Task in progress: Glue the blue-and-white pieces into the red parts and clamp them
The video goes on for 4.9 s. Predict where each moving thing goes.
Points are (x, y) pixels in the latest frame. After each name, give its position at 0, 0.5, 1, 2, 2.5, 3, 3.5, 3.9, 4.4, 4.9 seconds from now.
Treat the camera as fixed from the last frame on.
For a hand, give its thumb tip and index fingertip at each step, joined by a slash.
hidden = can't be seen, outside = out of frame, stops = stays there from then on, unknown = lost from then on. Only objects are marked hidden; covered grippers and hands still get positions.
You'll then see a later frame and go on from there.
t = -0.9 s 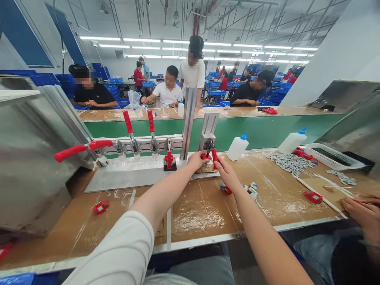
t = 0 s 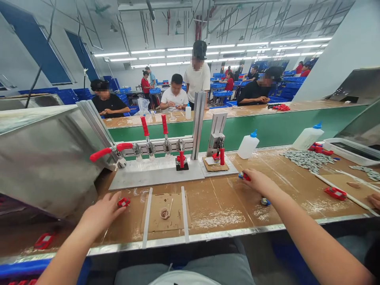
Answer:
red plastic part: (245, 176) (233, 151) (229, 148) stops
red plastic part: (123, 203) (126, 200) (157, 170) (166, 179) (167, 184) (168, 185) (169, 185) (169, 185) (169, 185) (167, 182)
cotton swab: (166, 214) (166, 214) (166, 214) (171, 207) (169, 208) (176, 184) (174, 182) (174, 181) (175, 184) (171, 192)
left hand: (123, 205)/(121, 197) (128, 201)/(126, 201) (161, 172)/(159, 170) (172, 183)/(171, 179) (174, 190)/(174, 184) (175, 191)/(175, 185) (175, 191)/(174, 186) (176, 191)/(174, 186) (175, 191)/(174, 185) (174, 187)/(173, 180)
right hand: (241, 179)/(242, 178) (233, 159)/(232, 153) (222, 165)/(221, 162) (164, 209)/(176, 210) (167, 206)/(176, 205) (178, 179)/(185, 187) (175, 178)/(183, 186) (176, 178)/(183, 185) (178, 180)/(185, 186) (172, 187)/(181, 193)

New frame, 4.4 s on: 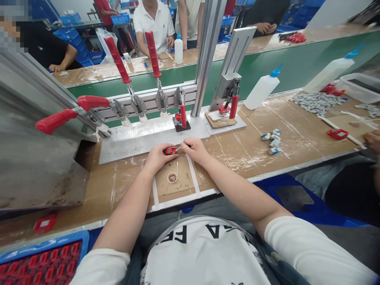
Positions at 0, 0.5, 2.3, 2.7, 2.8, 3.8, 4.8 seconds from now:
red plastic part: (170, 150) (167, 147) (159, 139) (163, 141) (164, 142) (167, 140) (163, 137)
cotton swab: (178, 148) (176, 158) (172, 177) stops
left hand: (178, 156)/(175, 149) (177, 152)/(174, 144) (168, 139)/(163, 135) (170, 141)/(163, 135) (170, 142)/(163, 135) (173, 144)/(167, 134) (171, 139)/(163, 132)
right hand: (181, 144)/(191, 149) (177, 153)/(188, 157) unknown

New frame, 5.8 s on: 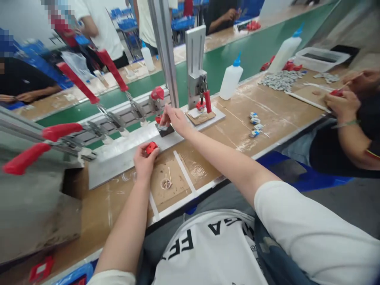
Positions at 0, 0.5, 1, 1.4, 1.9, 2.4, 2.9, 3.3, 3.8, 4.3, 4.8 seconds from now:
red plastic part: (151, 148) (155, 132) (159, 121) (159, 120) (160, 119) (160, 120) stops
red plastic part: (160, 120) (170, 107) (162, 104) (162, 107) (166, 111) (165, 113) (167, 113) (195, 89) stops
red-handled toggle clamp lever: (157, 94) (157, 94) (156, 95) (157, 99) (158, 106) (160, 107) (162, 108) (164, 114) (163, 120) stops
left hand: (158, 147)/(150, 143) (163, 135)/(157, 130) (165, 121)/(160, 119) stops
right hand: (164, 100)/(164, 119) (169, 88)/(160, 94) (144, 74)/(146, 96) (147, 82)/(147, 98) (152, 98)/(149, 102) (151, 96)/(150, 102) (156, 100)/(150, 101) (161, 110)/(154, 107) (163, 124)/(157, 116) (165, 131)/(158, 120) (218, 95)/(217, 104)

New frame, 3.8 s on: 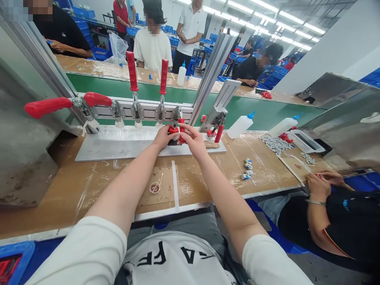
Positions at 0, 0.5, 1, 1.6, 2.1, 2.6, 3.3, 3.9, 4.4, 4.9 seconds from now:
red plastic part: (211, 134) (211, 134) (211, 134) (211, 134) (233, 139) (233, 140) (228, 138) stops
red-handled toggle clamp lever: (219, 134) (219, 134) (223, 133) (237, 90) stops
right hand: (181, 134)/(177, 125) (175, 140)/(173, 128) (231, 133)/(227, 138) (225, 121)/(229, 118) (238, 137)/(234, 133) (237, 137)/(235, 138) (232, 134)/(233, 135) (233, 137)/(235, 135) (236, 138)/(237, 136) (236, 136)/(238, 137)

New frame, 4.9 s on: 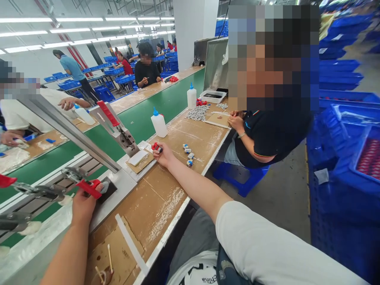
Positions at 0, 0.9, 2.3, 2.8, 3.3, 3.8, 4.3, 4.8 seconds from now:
red plastic part: (157, 148) hidden (147, 135) (147, 135) (147, 135) (147, 135) (147, 135) hidden
red plastic part: hidden hidden outside outside (83, 230) (90, 230) (98, 232) (101, 230)
cotton swab: (100, 275) (100, 275) (100, 275) (106, 273) (106, 273) (103, 273) (98, 223) (101, 220)
left hand: (103, 183)/(98, 181) (108, 188)/(101, 180) outside outside (91, 233)/(87, 226) (98, 233)/(95, 222) (106, 233)/(104, 223) (108, 233)/(105, 223)
right hand: (156, 143)/(158, 143) (133, 157)/(132, 153) (89, 231)/(95, 228) (88, 282)/(109, 255) outside/(111, 268) (89, 282)/(106, 261) (88, 219)/(107, 215) (92, 218)/(108, 215)

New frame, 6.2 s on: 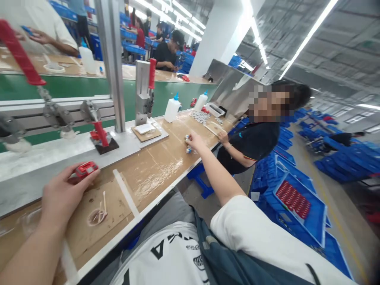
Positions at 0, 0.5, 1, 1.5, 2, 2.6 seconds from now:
red plastic part: (85, 170) (86, 172) (82, 169) (92, 168) (92, 167) (145, 129)
blue-and-white piece: (188, 139) (116, 158) (106, 157) (101, 163) (100, 164) hidden
left hand: (99, 171)/(90, 166) (98, 174)/(87, 167) (87, 171)/(80, 163) (99, 174)/(90, 164) (101, 174)/(91, 162) (154, 132)/(148, 127)
right hand: (189, 142)/(189, 140) (118, 159)/(115, 151) (106, 160)/(103, 153) (102, 170)/(96, 161) (100, 171)/(95, 165) (163, 121)/(160, 115)

